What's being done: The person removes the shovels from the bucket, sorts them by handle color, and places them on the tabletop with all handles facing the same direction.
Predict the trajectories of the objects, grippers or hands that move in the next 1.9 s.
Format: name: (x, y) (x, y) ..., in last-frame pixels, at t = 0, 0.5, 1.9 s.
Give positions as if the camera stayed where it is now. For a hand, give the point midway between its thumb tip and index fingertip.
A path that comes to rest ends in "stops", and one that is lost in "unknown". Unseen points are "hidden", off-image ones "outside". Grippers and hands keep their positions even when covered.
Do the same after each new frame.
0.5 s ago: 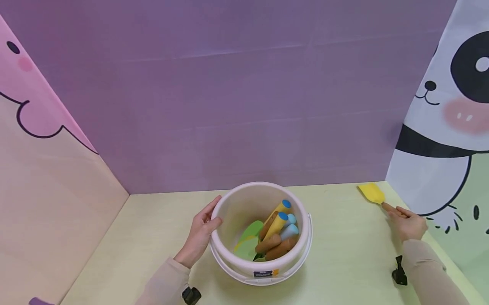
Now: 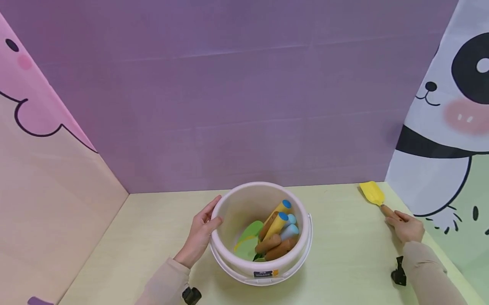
right hand: (380, 210) (380, 211) (311, 180)

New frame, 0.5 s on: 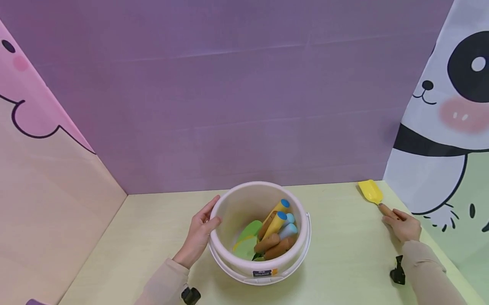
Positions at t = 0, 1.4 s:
right hand: (379, 210) (309, 180)

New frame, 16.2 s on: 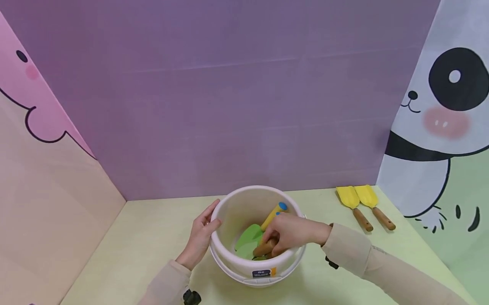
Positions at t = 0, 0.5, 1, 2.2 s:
light green trowel with wooden handle: (254, 252) (255, 247) (255, 246) (277, 206)
right hand: (260, 250) (262, 241) (254, 241) (283, 203)

